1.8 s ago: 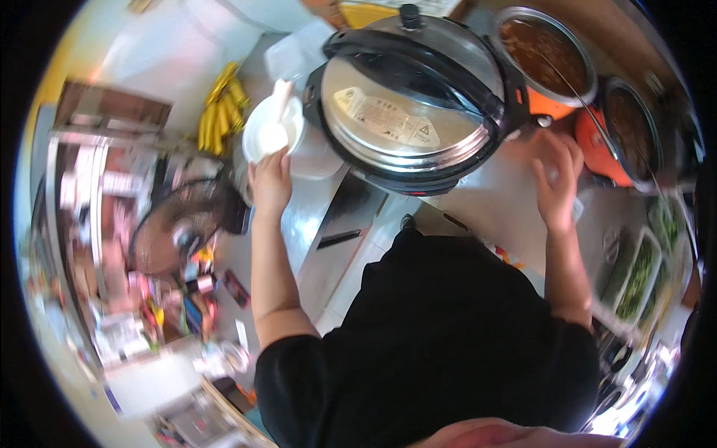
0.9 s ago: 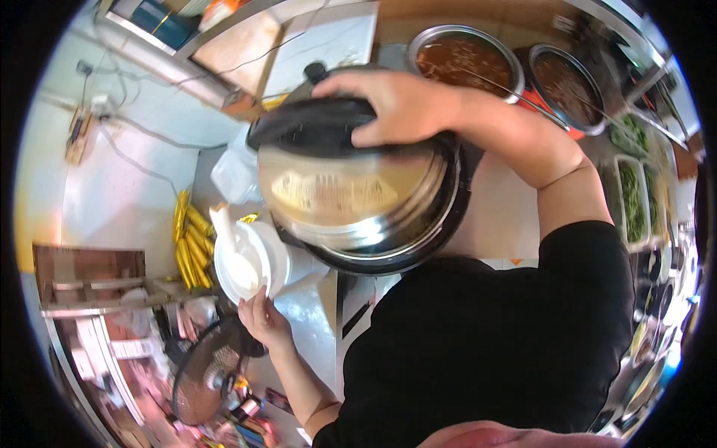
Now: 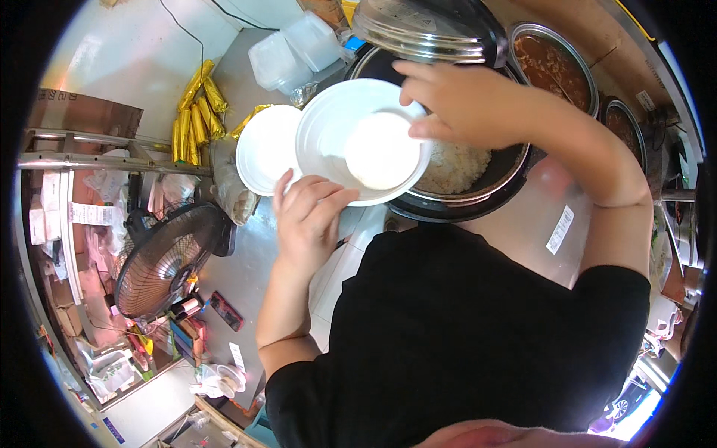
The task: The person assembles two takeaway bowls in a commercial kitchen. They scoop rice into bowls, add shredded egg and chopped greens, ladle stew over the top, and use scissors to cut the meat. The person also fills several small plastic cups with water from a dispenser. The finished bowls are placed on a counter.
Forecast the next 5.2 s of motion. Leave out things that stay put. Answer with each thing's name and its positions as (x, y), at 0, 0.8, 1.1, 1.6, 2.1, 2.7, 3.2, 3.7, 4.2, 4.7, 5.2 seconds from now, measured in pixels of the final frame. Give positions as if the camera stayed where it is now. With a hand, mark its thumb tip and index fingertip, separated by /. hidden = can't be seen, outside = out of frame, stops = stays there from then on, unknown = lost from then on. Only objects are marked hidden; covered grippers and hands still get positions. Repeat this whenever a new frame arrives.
white takeaway bowl: (363, 142) (267, 282) (280, 221) (282, 161) (384, 84) (292, 130) (270, 234) (287, 247) (311, 257) (392, 263) (502, 275)
white rice paddle: (392, 137) (417, 122) (407, 146) (439, 149) (409, 77) (287, 109) (273, 139) (277, 139) (277, 139) (277, 139) hidden
steel pressure cooker lid with black handle: (426, 28) (426, 28) (426, 28) (426, 28) (426, 28) (426, 28) (426, 28) (429, 35) (435, 124) (447, 98) (447, 98)
left hand: (341, 202)/(355, 189) (279, 239)/(264, 221) (285, 243)/(272, 218) (248, 202)/(263, 168) (340, 89)/(365, 81) (266, 182)/(283, 139) (244, 272)/(254, 240) (257, 277)/(271, 247) (278, 291)/(291, 260) (358, 278)/(370, 246) (486, 282)/(498, 257)
right hand: (418, 123)/(423, 112) (456, 127)/(442, 116) (439, 153)/(419, 140) (478, 164)/(456, 146) (443, 79)/(417, 52) (336, 109)/(319, 89) (302, 124)/(293, 103) (452, 7)/outside (479, 122)/(467, 59) (534, 264)/(535, 250) (613, 328)/(624, 323)

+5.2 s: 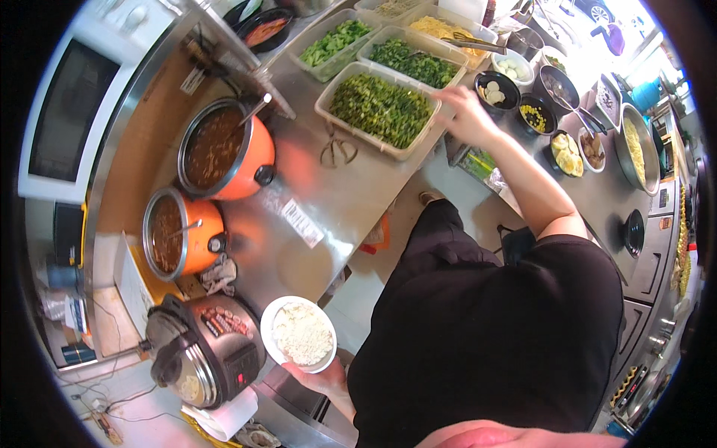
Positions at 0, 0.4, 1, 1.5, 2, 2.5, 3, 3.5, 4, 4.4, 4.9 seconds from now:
white takeaway bowl: (298, 334) (349, 193) (400, 76) (440, 44) (421, 51) (418, 57) (426, 55) (384, 84) (328, 179) (339, 180) (342, 149)
metal tongs: (473, 44) (461, 42) (457, 28) (462, 2) outside (469, 17) (452, 4) (416, 32) (404, 76) (380, 104) (382, 73)
left hand: (279, 366)/(281, 336) (323, 214)/(329, 198) (375, 72)/(377, 76) (413, 31)/(423, 41) (391, 46)/(405, 48) (392, 53)/(401, 55) (397, 50)/(406, 52) (352, 94)/(362, 84) (306, 209)/(308, 186) (315, 213)/(319, 189) (316, 173)/(323, 156)
right hand: (441, 118)/(435, 96) (475, 62)/(476, 46) (468, 45)/(464, 39) (480, 21)/(465, 11) (473, 20)/(459, 8) (485, 33)/(477, 27) (470, 29)/(453, 15) (439, 55)/(411, 36) (432, 84)/(401, 71) (406, 103)/(381, 99) (407, 74)/(381, 73)

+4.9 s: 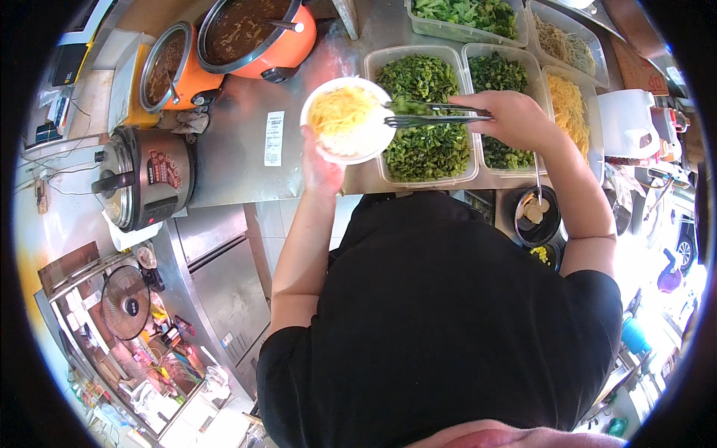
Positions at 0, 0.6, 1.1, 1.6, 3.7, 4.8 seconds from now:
white takeaway bowl: (348, 120) (338, 122) (344, 118) (376, 113) (238, 149) (231, 134)
metal tongs: (437, 113) (433, 128) (454, 112) (424, 110) stops
left hand: (301, 126)/(330, 108) (292, 132)/(319, 113) (299, 125)/(325, 106) (327, 114)/(359, 99) (207, 165)/(225, 143) (195, 152)/(218, 130)
right hand: (474, 128)/(454, 98) (470, 148)/(458, 117) (485, 127)/(470, 101) (464, 129)/(443, 97) (300, 29)/(290, 21) (303, 42)/(302, 36)

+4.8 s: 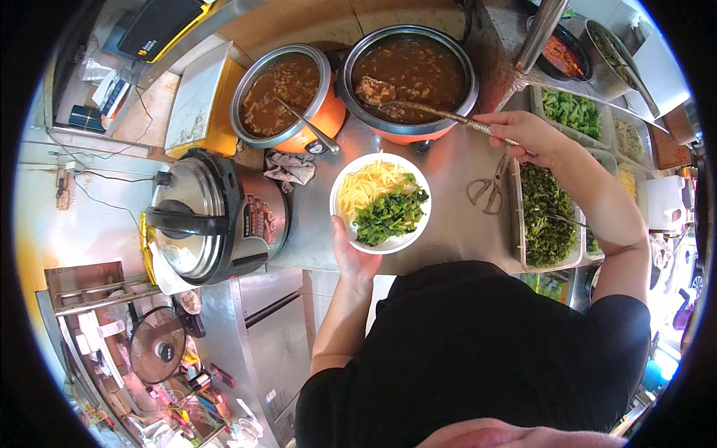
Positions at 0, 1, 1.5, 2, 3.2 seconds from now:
white takeaway bowl: (380, 203) (384, 105) (380, 109) (386, 154) (314, 272)
long-handled metal ladle: (443, 114) (458, 94) (464, 84) (439, 75) (479, 96)
grey cleaning rag: (289, 168) (289, 168) (289, 168) (289, 168) (305, 192)
left hand: (332, 215)/(356, 193) (342, 122)/(361, 99) (342, 131)/(360, 104) (344, 179)/(363, 151) (279, 283)/(304, 263)
right hand: (493, 133)/(477, 120) (547, 151)/(526, 121) (557, 149)/(540, 116) (492, 111)/(478, 93) (324, 204)/(314, 196)

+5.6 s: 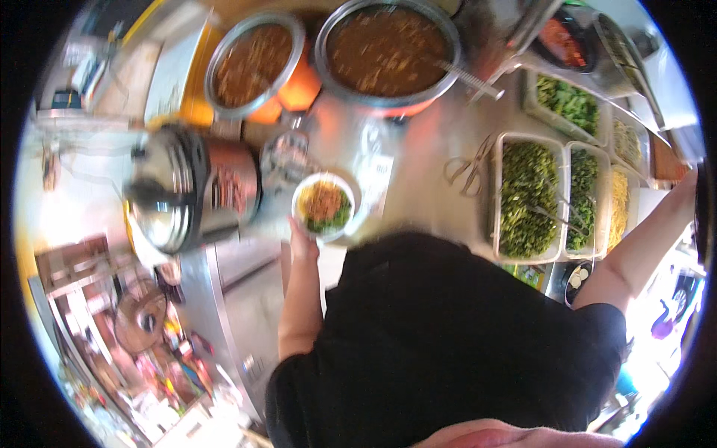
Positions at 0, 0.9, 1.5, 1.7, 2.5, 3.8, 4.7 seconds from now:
white takeaway bowl: (324, 205) (329, 203) (328, 202) (332, 203) (288, 365) (210, 368) (203, 362)
clear plastic bowl lid: hidden (328, 200) (328, 199) (332, 202) (288, 365) (210, 367) (203, 361)
white paper order slip: (379, 185) (379, 185) (379, 185) (379, 185) (290, 298) (204, 351) hidden
left hand: (287, 216)/(304, 207) (322, 205)/(309, 197) (328, 206)/(306, 198) (330, 206)/(318, 204) (297, 369)/(296, 357) (217, 369)/(220, 361) (243, 414)/(246, 411)

